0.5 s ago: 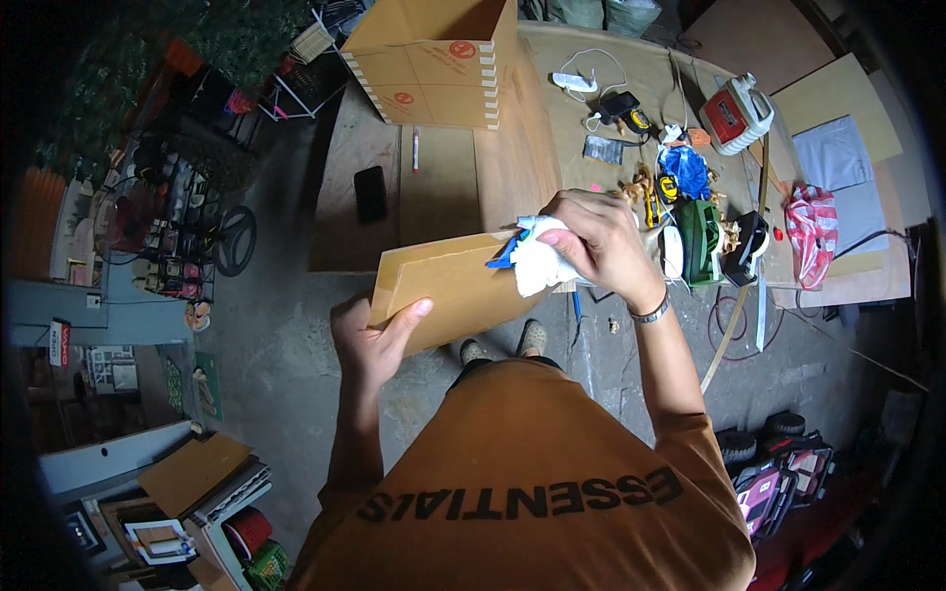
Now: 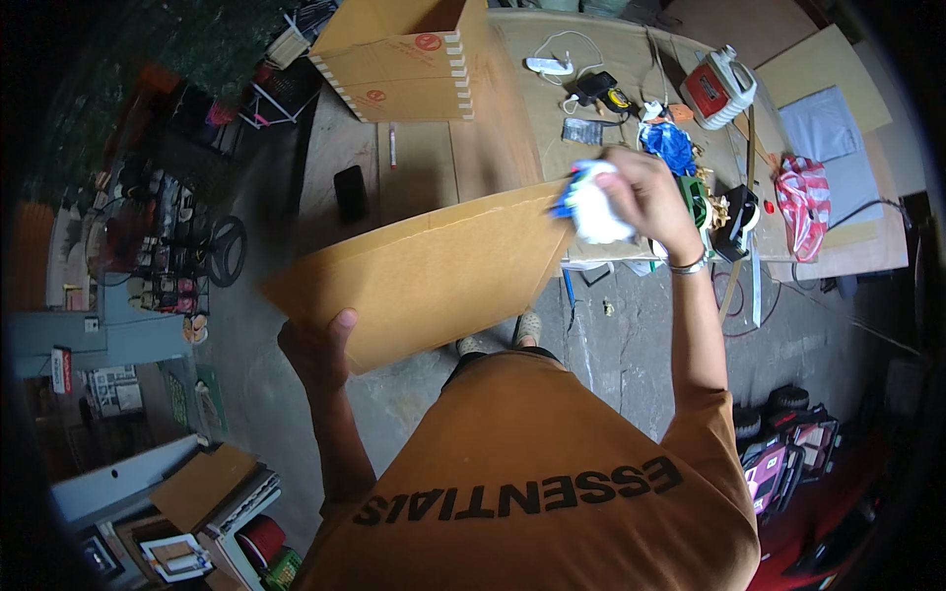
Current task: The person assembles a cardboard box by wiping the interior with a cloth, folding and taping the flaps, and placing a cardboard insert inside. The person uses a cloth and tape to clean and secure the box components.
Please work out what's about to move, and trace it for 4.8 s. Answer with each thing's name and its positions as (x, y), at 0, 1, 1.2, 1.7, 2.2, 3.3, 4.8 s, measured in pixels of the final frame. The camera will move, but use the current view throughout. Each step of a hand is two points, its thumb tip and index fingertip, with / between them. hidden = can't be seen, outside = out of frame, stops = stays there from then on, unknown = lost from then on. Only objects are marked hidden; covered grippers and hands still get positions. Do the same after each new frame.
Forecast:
brown paper-covered acrylic sheet: (436, 278) (450, 290) (453, 293) (440, 278) (415, 245) (558, 272) (382, 257)
white and blue cloth: (594, 202) (408, 291) (541, 258) (588, 234) (521, 180) (475, 207) (610, 71)
left hand: (348, 308)/(334, 295) (412, 295)/(402, 280) (414, 304)/(402, 291) (365, 303)/(344, 292) (329, 291)/(313, 267) (504, 246)/(501, 231) (286, 303)/(284, 297)
right hand: (599, 173)/(596, 177) (437, 290)/(467, 271) (524, 256)/(544, 233) (604, 212)/(610, 204) (590, 130)/(568, 138) (505, 180)/(533, 171) (485, 158)/(472, 171)

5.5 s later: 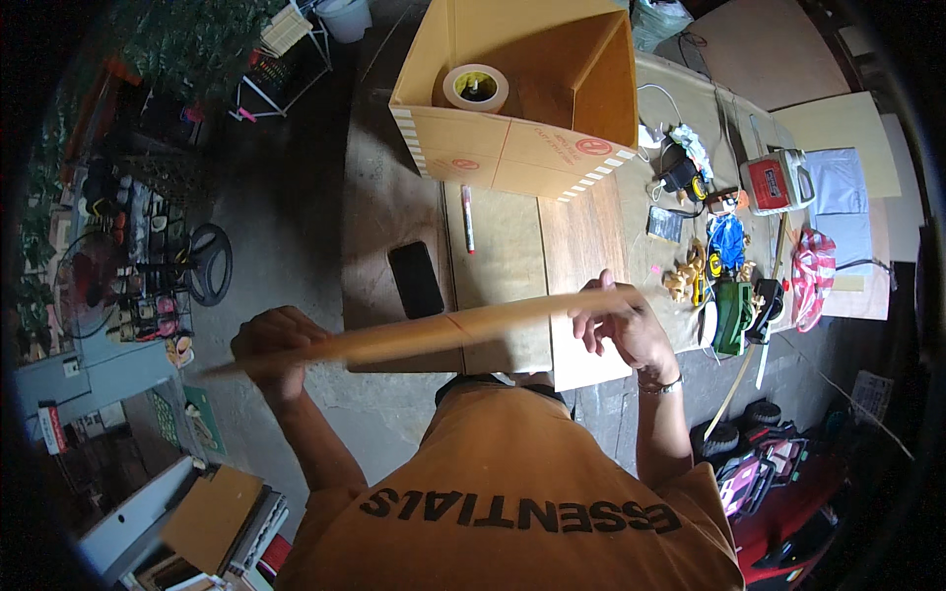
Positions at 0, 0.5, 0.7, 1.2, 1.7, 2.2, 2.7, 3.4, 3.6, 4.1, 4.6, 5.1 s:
brown paper-covered acrylic sheet: (436, 331) (390, 439) (339, 464) (497, 135) (515, 60) stops
left hand: (295, 366)/(297, 337) (298, 543)/(310, 532) unknown
right hand: (600, 273)/(576, 308) (497, 319)/(490, 313) (512, 261)/(504, 264) (679, 118)/(672, 113) (629, 74)/(635, 71) (629, 79)/(633, 72) (636, 80)/(637, 72) (635, 80)/(639, 74) (633, 85)/(637, 78) (635, 92)/(637, 83) stops

